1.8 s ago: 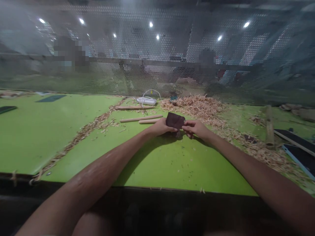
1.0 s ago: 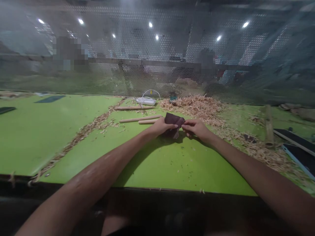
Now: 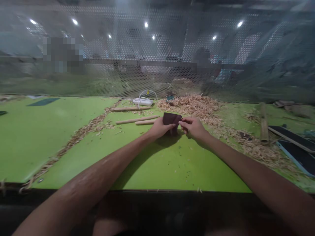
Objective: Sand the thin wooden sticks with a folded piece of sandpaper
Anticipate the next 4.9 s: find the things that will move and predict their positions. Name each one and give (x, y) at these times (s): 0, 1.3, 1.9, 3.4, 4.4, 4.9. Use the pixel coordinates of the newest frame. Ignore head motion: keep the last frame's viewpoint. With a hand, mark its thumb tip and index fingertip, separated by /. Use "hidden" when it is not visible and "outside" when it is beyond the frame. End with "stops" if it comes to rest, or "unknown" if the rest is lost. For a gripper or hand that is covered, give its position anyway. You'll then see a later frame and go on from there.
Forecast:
dark brown folded sandpaper: (172, 121) (176, 129) (177, 129) (178, 130) (177, 132) (178, 133)
left hand: (176, 124)/(174, 122) (173, 122)/(176, 121) (177, 122)/(176, 122) (182, 123)/(175, 121) (179, 123)/(174, 122) (183, 124)/(174, 124)

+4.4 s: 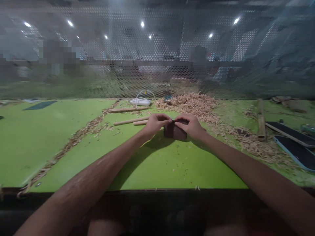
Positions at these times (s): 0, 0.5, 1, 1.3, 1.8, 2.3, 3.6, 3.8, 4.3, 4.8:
left hand: (176, 122)/(171, 121) (180, 122)/(171, 123) (180, 124)/(173, 124) (179, 124)/(172, 124) (179, 124)/(173, 128) (175, 124)/(172, 125) (173, 122)/(173, 122) (173, 122)/(173, 122) (174, 124)/(175, 127) (173, 125)/(173, 125)

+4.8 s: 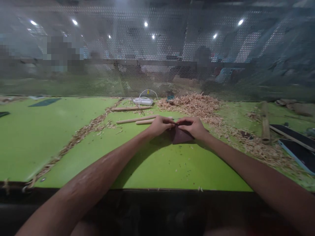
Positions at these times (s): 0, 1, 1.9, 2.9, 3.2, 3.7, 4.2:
left hand: (175, 126)/(176, 125) (176, 125)/(175, 131) stops
right hand: (177, 126)/(176, 124) (178, 126)/(178, 128) (177, 129)/(176, 129) stops

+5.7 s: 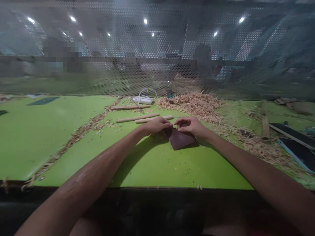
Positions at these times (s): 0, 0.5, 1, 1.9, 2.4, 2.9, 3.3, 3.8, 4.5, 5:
left hand: (176, 127)/(173, 131) (177, 129)/(173, 132) (178, 132)/(173, 133) (175, 132)/(172, 133) (174, 132)/(173, 133) (176, 131)/(173, 133) (177, 130)/(172, 133) (179, 130)/(173, 133) stops
right hand: (176, 131)/(175, 126) (176, 131)/(175, 127) (177, 129)/(175, 128) (176, 131)/(176, 132) (174, 131)/(175, 133) (175, 131)/(176, 132) (175, 131)/(177, 133) (176, 131)/(178, 132) (177, 133)/(181, 135) (176, 134)/(178, 135)

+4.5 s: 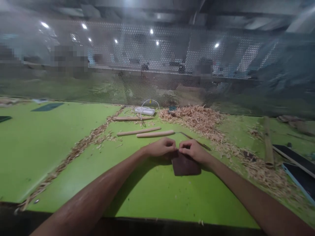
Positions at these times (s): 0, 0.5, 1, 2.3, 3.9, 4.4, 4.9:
dark brown folded sandpaper: (185, 165) (182, 164) (182, 164) (185, 162) (180, 138) stops
left hand: (182, 150)/(171, 151) (180, 150)/(172, 152) (182, 152)/(172, 153) (180, 150)/(172, 155) (173, 142)/(172, 146) stops
right hand: (177, 152)/(181, 154) (176, 153)/(178, 154) (177, 152)/(179, 154) (179, 150)/(178, 143) (176, 145)/(181, 147) stops

